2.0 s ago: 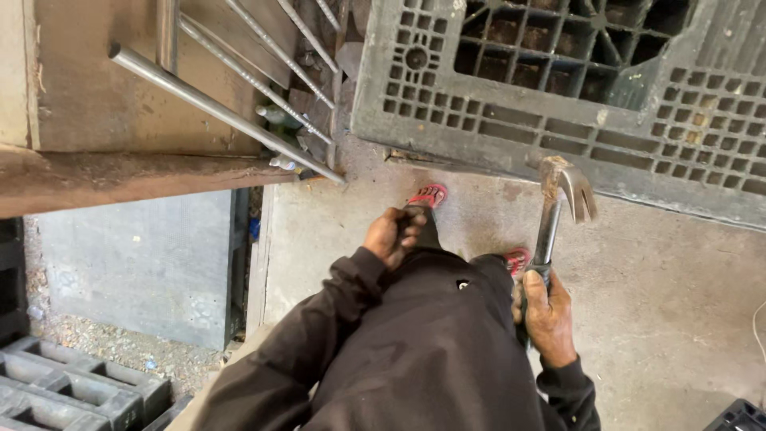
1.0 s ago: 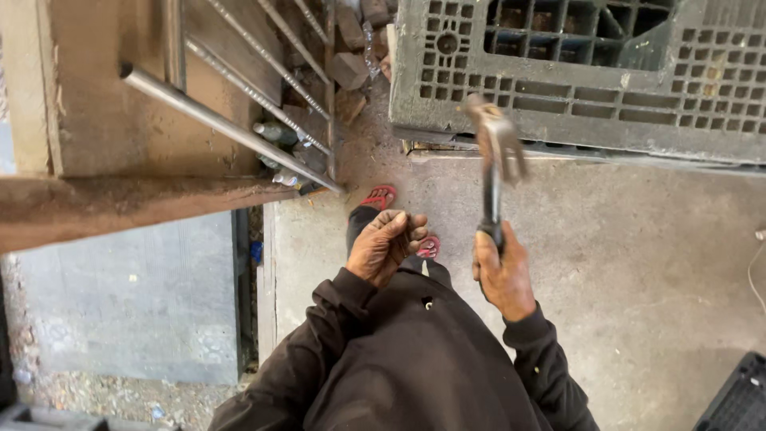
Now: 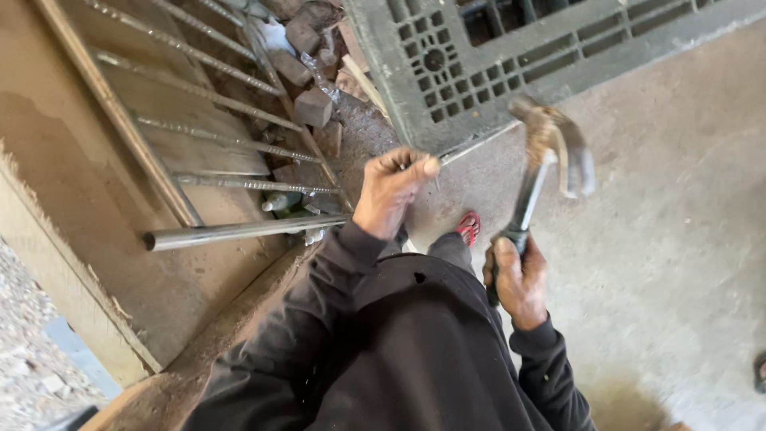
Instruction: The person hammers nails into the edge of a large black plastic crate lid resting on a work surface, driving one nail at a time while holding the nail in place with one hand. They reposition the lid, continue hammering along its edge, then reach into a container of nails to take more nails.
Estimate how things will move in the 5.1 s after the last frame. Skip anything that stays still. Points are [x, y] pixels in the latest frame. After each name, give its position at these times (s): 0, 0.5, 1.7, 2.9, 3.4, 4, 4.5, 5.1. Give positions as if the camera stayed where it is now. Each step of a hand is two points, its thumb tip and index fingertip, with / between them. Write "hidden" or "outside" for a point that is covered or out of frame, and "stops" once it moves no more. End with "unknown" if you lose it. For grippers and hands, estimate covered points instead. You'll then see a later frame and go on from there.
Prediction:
claw hammer: [528, 194] [504, 204] [528, 223] [571, 195] [727, 181] outside [702, 169] [548, 168]
small metal nail: [434, 180] [479, 128] [489, 137] hidden hidden hidden hidden hidden
left hand: [435, 168]/[433, 167] [478, 134]/[476, 124] [482, 149]/[486, 136] [459, 89]/[467, 78] [416, 66]/[413, 49] [410, 68]/[400, 51] stops
right hand: [499, 235]/[493, 240] [491, 246]/[486, 253] [516, 275]/[509, 278] [558, 252]/[541, 257] [660, 247]/[607, 244] [660, 262]/[631, 233] [630, 231]/[613, 221] [583, 210]/[570, 225]

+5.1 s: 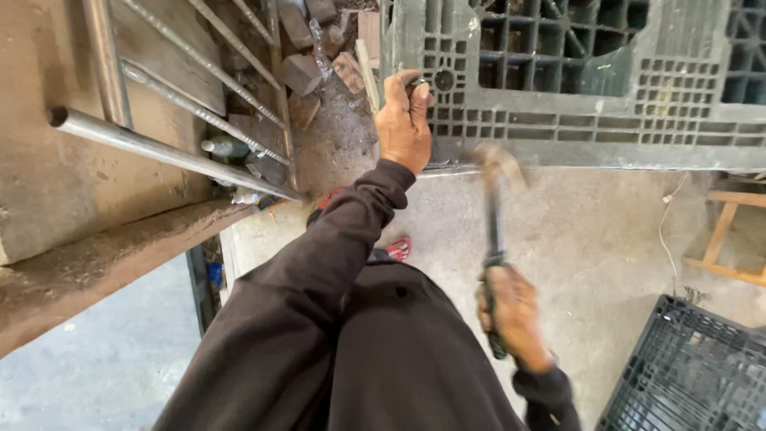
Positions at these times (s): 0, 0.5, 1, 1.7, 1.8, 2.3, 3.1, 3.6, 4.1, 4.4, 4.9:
claw hammer: [493, 227] [490, 236] [479, 233] [434, 259] [426, 253] [429, 258] [413, 251] [419, 254] [441, 260] [439, 246] [441, 230]
left hand: [422, 87]/[417, 78] [432, 86]/[428, 85] [377, 131]/[380, 139] [393, 171]/[402, 163] [391, 172]/[403, 165] [387, 177]/[406, 171] [387, 178]/[403, 173] [385, 179]/[405, 174] [391, 146]/[402, 140] [417, 38]/[389, 34] [417, 24]/[391, 3]
right hand: [507, 273]/[492, 282] [484, 275]/[470, 285] [458, 274]/[446, 283] [403, 293]/[395, 297] [399, 289]/[391, 295] [400, 307]/[394, 307] [401, 306]/[394, 311] [406, 309]/[399, 320] [420, 312]/[410, 315] [422, 296]/[415, 302] [448, 288]/[444, 298]

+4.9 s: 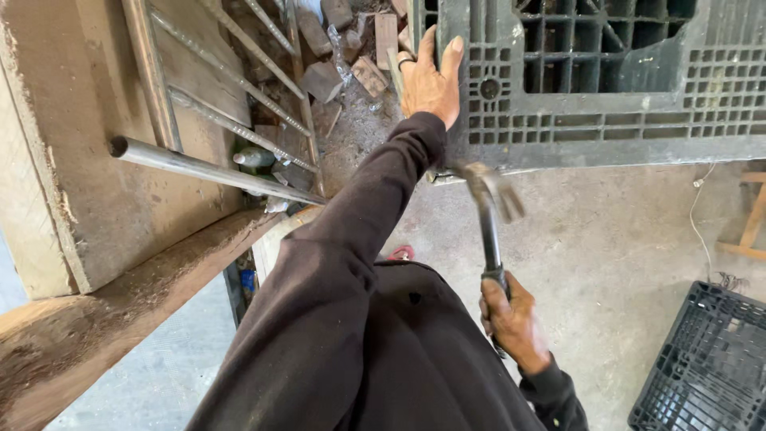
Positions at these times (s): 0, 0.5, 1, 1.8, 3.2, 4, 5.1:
claw hammer: [488, 233] [501, 238] [490, 240] [730, 351] [436, 283] [491, 249] [469, 253]
small metal nail: hidden hidden hidden hidden [342, 274] hidden [462, 174]
left hand: [461, 32]/[429, 11] [458, 30]/[430, 8] [459, 32]/[431, 6] [460, 29]/[411, 18] [337, 249]/[342, 234] [389, 210]/[394, 204] [453, 177]/[459, 170]
right hand: [500, 292]/[494, 301] [512, 288]/[502, 297] [501, 286]/[492, 298] [685, 359]/[654, 341] [482, 278]/[501, 257] [497, 292]/[497, 288] [452, 292]/[442, 296]

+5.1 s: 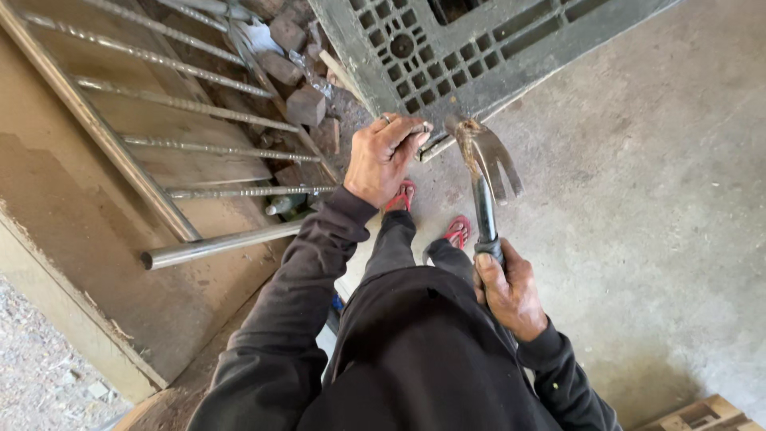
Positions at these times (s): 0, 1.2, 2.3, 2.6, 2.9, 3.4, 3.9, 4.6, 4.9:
claw hammer: [483, 201] [550, 242] [498, 198] [713, 309] outside [742, 290] outside [547, 202] [486, 200]
left hand: [419, 135]/[422, 125] [425, 146]/[436, 130] [361, 27]/[335, 32] [357, 23]/[322, 12] [350, 15]/outside [351, 14]/outside [348, 11]/outside [342, 10]/outside [344, 11]/outside
right hand: [479, 251]/[475, 258] [512, 293]/[498, 288] [518, 263]/[510, 270] [564, 301]/[550, 284] [725, 306]/[624, 295] outside outside [517, 256]/[515, 252] [483, 240]/[481, 252]

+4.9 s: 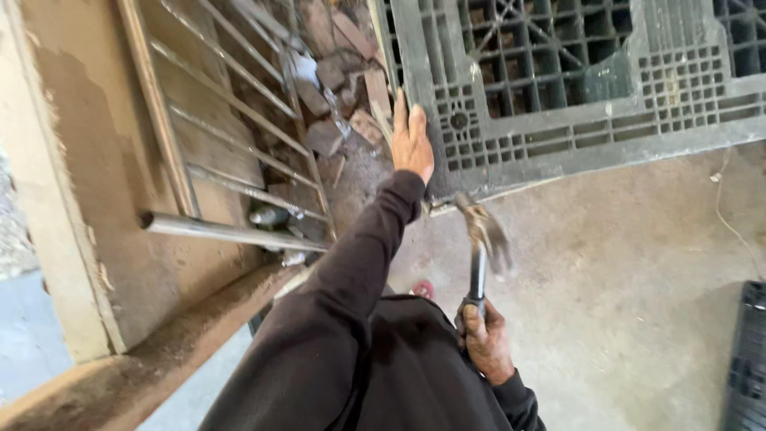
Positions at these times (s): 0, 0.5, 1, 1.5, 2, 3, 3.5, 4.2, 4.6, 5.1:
claw hammer: [478, 269] [488, 265] [564, 289] [662, 284] [661, 291] [720, 236] [725, 223] [736, 216] [759, 222] outside
large black plastic pallet lid: [574, 86] outside outside [609, 84] [634, 50] outside [644, 15] outside [669, 82] [666, 95]
left hand: [422, 96]/[406, 73] [446, 23]/[445, 39] [441, 16]/[435, 59] [499, 203]/[494, 210] [544, 158]/[544, 132] [584, 147]/[557, 162] [576, 130]/[537, 134] [595, 135]/[557, 153] [604, 189]/[573, 214] [611, 198]/[586, 224]
right hand: [469, 302]/[462, 313] [476, 304]/[464, 296] [529, 326]/[529, 328] [577, 286]/[583, 283] [606, 294]/[617, 283] [676, 246]/[681, 239] [685, 234]/[687, 229] [697, 237]/[692, 226] [741, 250]/[738, 244] [759, 229]/[751, 224]

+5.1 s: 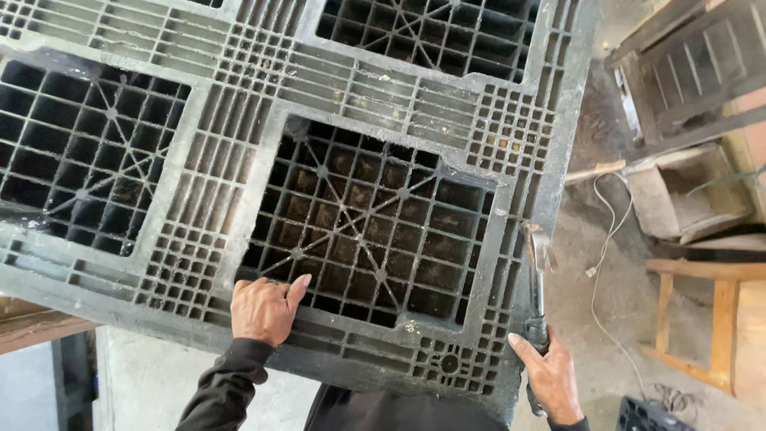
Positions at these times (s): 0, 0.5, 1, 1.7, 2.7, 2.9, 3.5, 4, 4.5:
claw hammer: [536, 299] [550, 259] [561, 208] [552, 110] [568, 271] [543, 287] [550, 281] [528, 277] [519, 258]
large black plastic pallet lid: [305, 168] [321, 164] [330, 153] [342, 129] [370, 160] [372, 168] [395, 146] [399, 148] [376, 154]
left hand: [307, 279]/[283, 306] [332, 271]/[318, 294] [354, 247]/[341, 277] [359, 164]/[349, 198] [470, 199]/[469, 135] [464, 173]/[492, 126] [435, 161]/[449, 120] [399, 166]/[418, 121] [377, 132]/[332, 105]
right hand: [514, 336]/[522, 326] [535, 297]/[542, 290] [554, 247]/[560, 242] [540, 144]/[538, 137] [546, 294]/[551, 296] [526, 315]/[533, 310] [541, 312]/[549, 303] [527, 309]/[528, 300] [512, 293]/[513, 279]

